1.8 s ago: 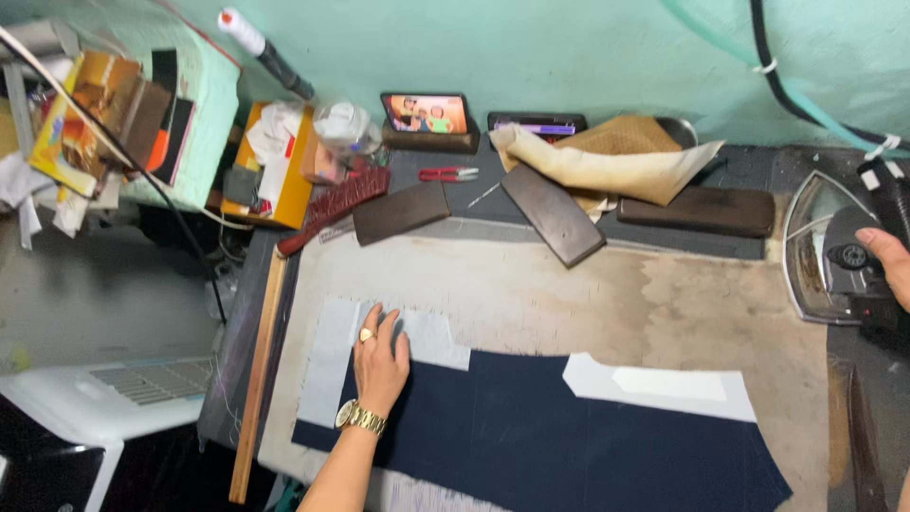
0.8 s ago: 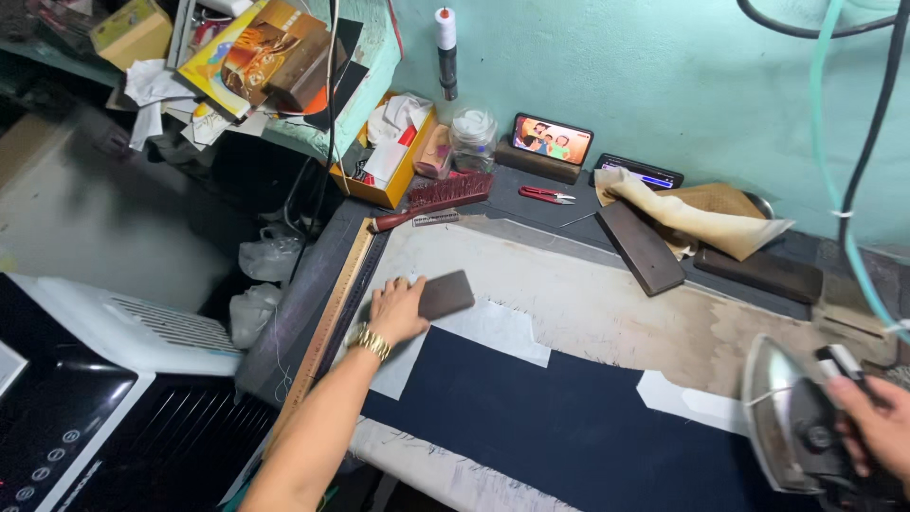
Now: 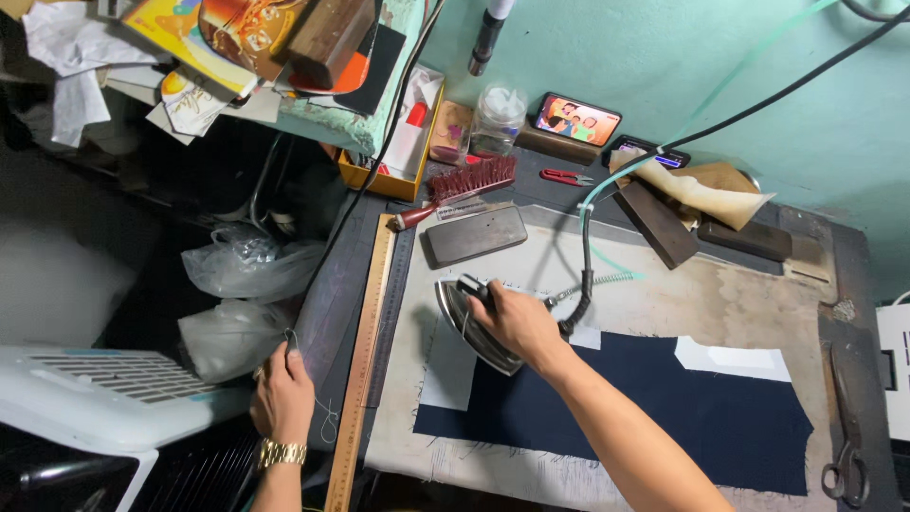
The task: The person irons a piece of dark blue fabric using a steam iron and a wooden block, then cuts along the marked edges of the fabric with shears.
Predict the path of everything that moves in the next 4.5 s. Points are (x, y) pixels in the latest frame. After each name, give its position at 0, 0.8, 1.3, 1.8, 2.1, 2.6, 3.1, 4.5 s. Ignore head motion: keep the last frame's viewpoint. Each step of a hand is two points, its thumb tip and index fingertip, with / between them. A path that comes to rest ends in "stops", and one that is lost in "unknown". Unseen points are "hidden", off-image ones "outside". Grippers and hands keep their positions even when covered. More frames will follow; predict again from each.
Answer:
steam iron: (483, 324) (461, 426) (465, 402) (459, 436) (444, 409) (465, 340) (480, 322) (526, 332)
right hand: (470, 304)/(495, 305) (442, 442)/(456, 416) (439, 399)/(460, 384) (440, 473)/(457, 443) (423, 426)/(444, 407) (443, 319)/(468, 316) (460, 305)/(481, 296) (506, 309)/(526, 312)

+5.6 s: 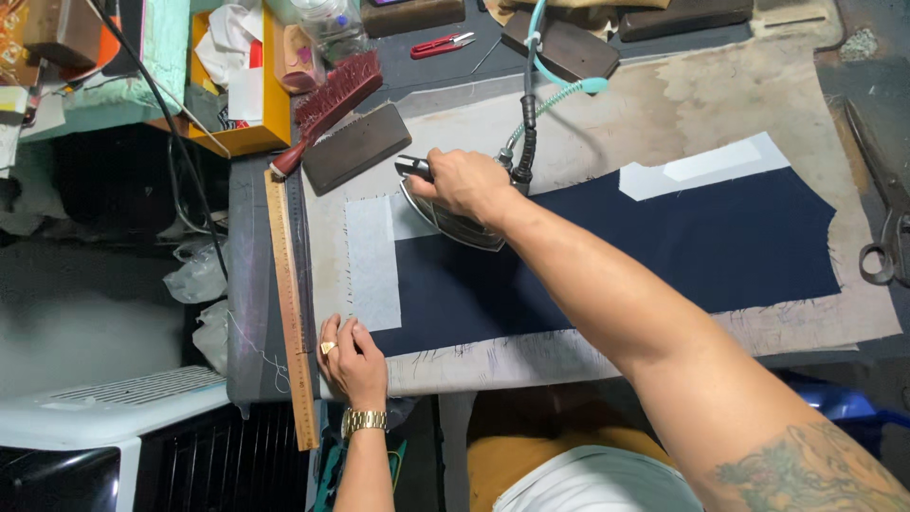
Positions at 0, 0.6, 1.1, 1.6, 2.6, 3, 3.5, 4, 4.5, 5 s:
steam iron: (455, 206) (486, 325) (451, 196) (431, 220) (410, 214) (492, 201) (493, 262) (520, 258) (540, 200) (494, 275)
dark wooden block: (357, 148) (357, 148) (367, 138) (317, 190) (357, 299) (367, 295) (380, 302) (380, 302) (365, 305) (393, 276)
left hand: (357, 325)/(355, 318) (360, 314)/(358, 304) (366, 171)/(355, 141) (337, 222)/(306, 192) (364, 325)/(346, 315) (364, 317)/(346, 304) unknown
right hand: (406, 182)/(444, 175) (442, 350)/(477, 332) (411, 175)/(448, 187) (404, 240)/(439, 225) (368, 203)/(399, 190) (452, 172)/(487, 175) (453, 272)/(476, 252) (476, 247)/(504, 242) (507, 176)/(545, 178) (461, 277)/(495, 267)

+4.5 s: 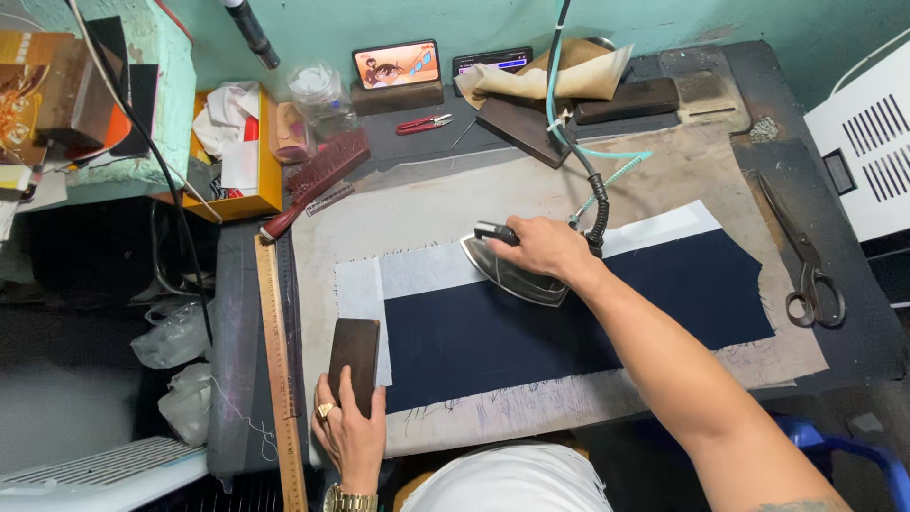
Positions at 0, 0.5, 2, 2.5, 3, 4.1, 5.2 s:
steam iron: (516, 265) (478, 334) (453, 318) (407, 366) (385, 398) (432, 366) (516, 324)
dark wooden block: (353, 366) (381, 337) (340, 384) (287, 396) (284, 425) (319, 393) (393, 330)
left hand: (379, 391)/(347, 368) (404, 365)/(380, 344) (370, 408)/(334, 405) (311, 421)/(277, 420) (312, 450)/(277, 452) (341, 423)/(309, 416) (416, 357)/(378, 346)
right hand: (487, 245)/(520, 245) (448, 337)/(479, 326) (427, 324)/(448, 304) (387, 396)/(411, 368) (375, 433)/(389, 397) (415, 401)/(440, 371) (488, 336)/(507, 316)

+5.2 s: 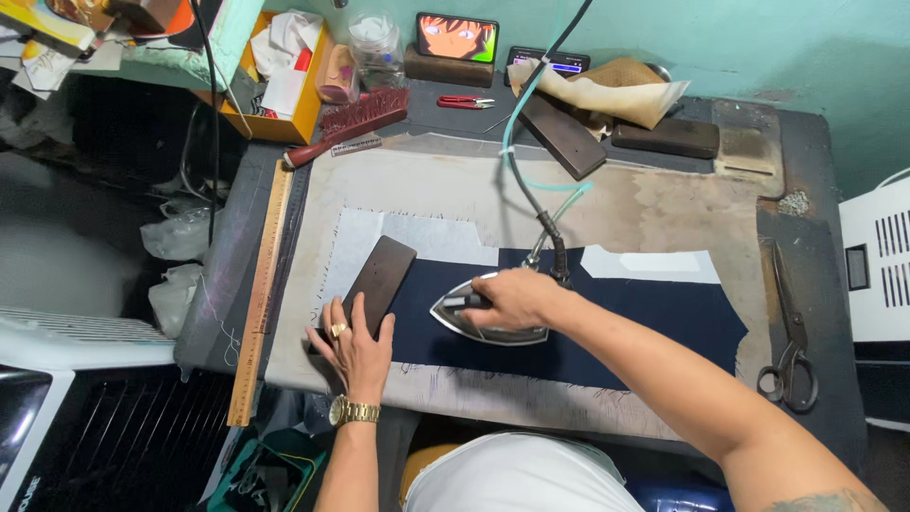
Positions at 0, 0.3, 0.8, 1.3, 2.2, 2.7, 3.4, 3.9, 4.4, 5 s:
steam iron: (491, 310) (465, 317) (382, 223) (473, 238) (493, 351) (549, 264) (572, 379) (600, 284) (627, 302) (676, 325)
dark wooden block: (378, 284) (366, 291) (337, 317) (389, 289) (378, 296) stops
left hand: (392, 316)/(360, 294) (383, 317)/(359, 293) (353, 343)/(328, 321) (398, 313)/(380, 292) (348, 340)/(337, 330) (347, 341)/(345, 333) (347, 337)/(347, 332) (355, 339)/(352, 334) stops
right hand: (460, 312)/(485, 302) (433, 316)/(461, 302) (352, 196)/(381, 198) (461, 204)/(489, 222) (467, 378)/(476, 356) (521, 238)/(546, 240) (559, 413)/(564, 384) (581, 255)/(605, 262) (607, 308)/(631, 300) (664, 306)/(697, 306)

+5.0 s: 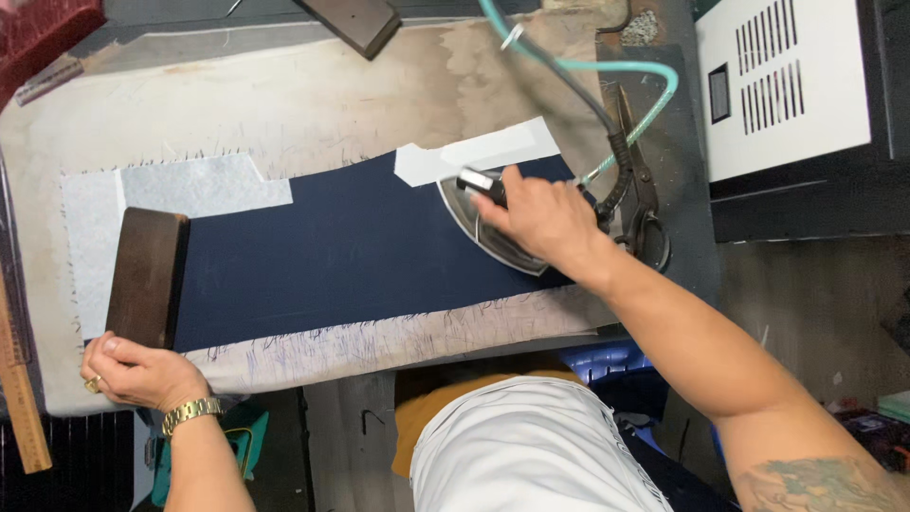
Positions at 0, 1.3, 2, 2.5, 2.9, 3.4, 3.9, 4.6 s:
steam iron: (498, 222) (577, 156) (552, 287) (536, 169) (501, 213) (464, 256) (451, 241) (448, 236)
dark wooden block: (145, 282) (148, 279) (150, 279) (147, 281) (148, 283) (143, 283) (111, 241) (111, 241)
tan pressing cloth: outside outside outside outside outside outside outside (87, 46)
left hand: (105, 344)/(114, 335) (109, 341)/(115, 333) (109, 340)/(119, 333) (110, 342)/(112, 332) (111, 344)/(114, 334) (114, 337)/(107, 330) outside outside
right hand: (478, 204)/(519, 192) (567, 104)/(593, 133) (539, 320)/(557, 298) (519, 123)/(550, 146) (472, 211)/(494, 207) (432, 258)/(467, 247) (430, 251)/(464, 248) (431, 248)/(468, 246)

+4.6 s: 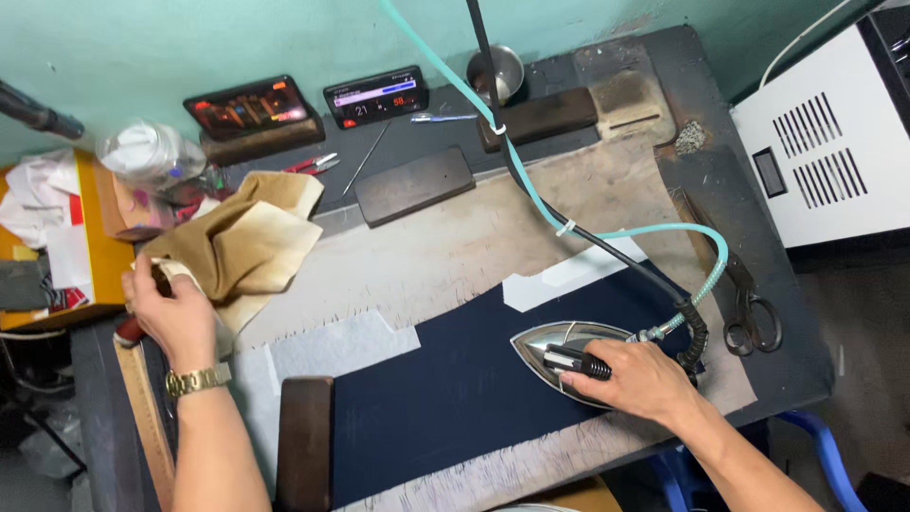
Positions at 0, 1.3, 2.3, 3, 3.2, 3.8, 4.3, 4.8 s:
steam iron: (576, 361) (596, 297) (576, 392) (532, 431) (482, 445) (422, 469) (401, 479) (346, 511)
dark wooden block: (306, 442) (322, 459) (322, 467) (309, 471) (305, 469) outside outside outside
tan pressing cloth: (239, 249) (245, 293) stops
left hand: (175, 279)/(152, 256) (330, 477)/(301, 470) (337, 469)/(302, 473) (345, 466)/(300, 475) (340, 462)/(297, 458) outside outside outside
right hand: (566, 378)/(594, 367) (573, 269)/(609, 271) (566, 405)/(596, 378) (515, 448)/(546, 422) (473, 469)/(501, 436) (410, 490)/(446, 459) (394, 498)/(428, 477) outside/(370, 510)

